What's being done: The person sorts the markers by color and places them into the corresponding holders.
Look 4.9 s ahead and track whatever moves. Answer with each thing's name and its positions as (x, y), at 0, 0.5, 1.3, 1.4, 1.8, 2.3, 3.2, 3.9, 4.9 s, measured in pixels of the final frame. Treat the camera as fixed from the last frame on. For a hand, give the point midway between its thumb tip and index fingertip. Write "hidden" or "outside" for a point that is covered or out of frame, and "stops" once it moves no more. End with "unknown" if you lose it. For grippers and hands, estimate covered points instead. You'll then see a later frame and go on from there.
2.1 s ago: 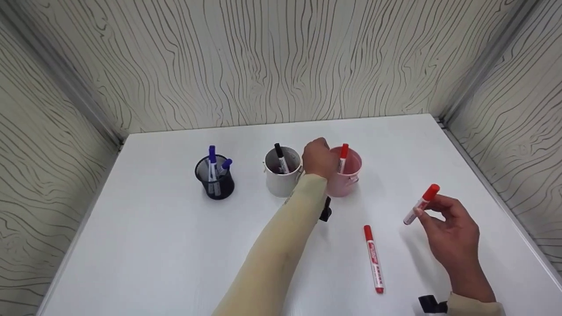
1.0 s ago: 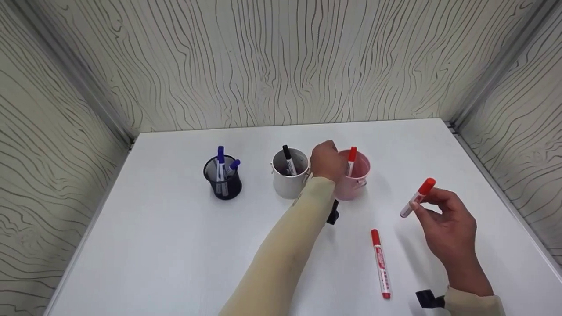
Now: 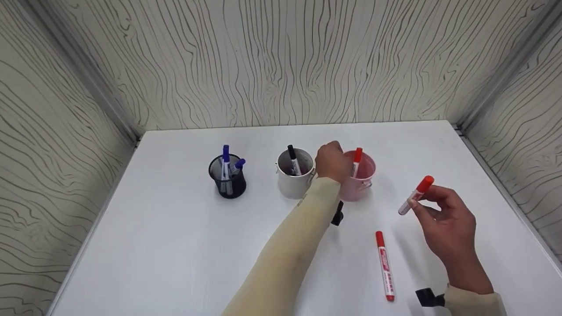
red-capped white marker: (416, 195) (409, 190) (395, 168) (393, 166) (384, 158) (375, 149) (365, 151) (351, 157) (351, 157)
right hand: (421, 203) (415, 198) (401, 176) (399, 173) (391, 165) (381, 157) (371, 157) (388, 207) (395, 271)

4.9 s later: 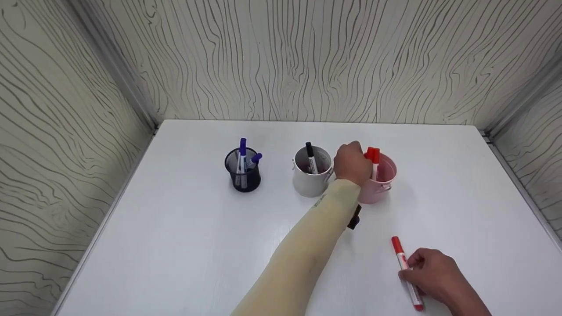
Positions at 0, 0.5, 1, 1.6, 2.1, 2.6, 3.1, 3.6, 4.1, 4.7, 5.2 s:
red-capped white marker: (407, 273) (430, 254) (432, 254) (434, 247) (446, 233) (441, 229) (439, 225) (437, 223) (436, 219) (436, 216) (432, 213)
right hand: (409, 279) (429, 259) (431, 258) (436, 251) (448, 244) (443, 239) (440, 235) (439, 233) (438, 229) (438, 227) (434, 224)

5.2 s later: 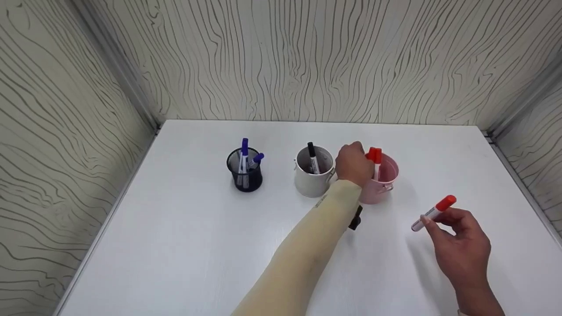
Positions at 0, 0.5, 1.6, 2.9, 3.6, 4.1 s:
red-capped white marker: (434, 213) (430, 211) (424, 202) (418, 189) (416, 181) (411, 173)
right hand: (436, 225) (433, 221) (428, 212) (421, 199) (418, 191) (415, 182)

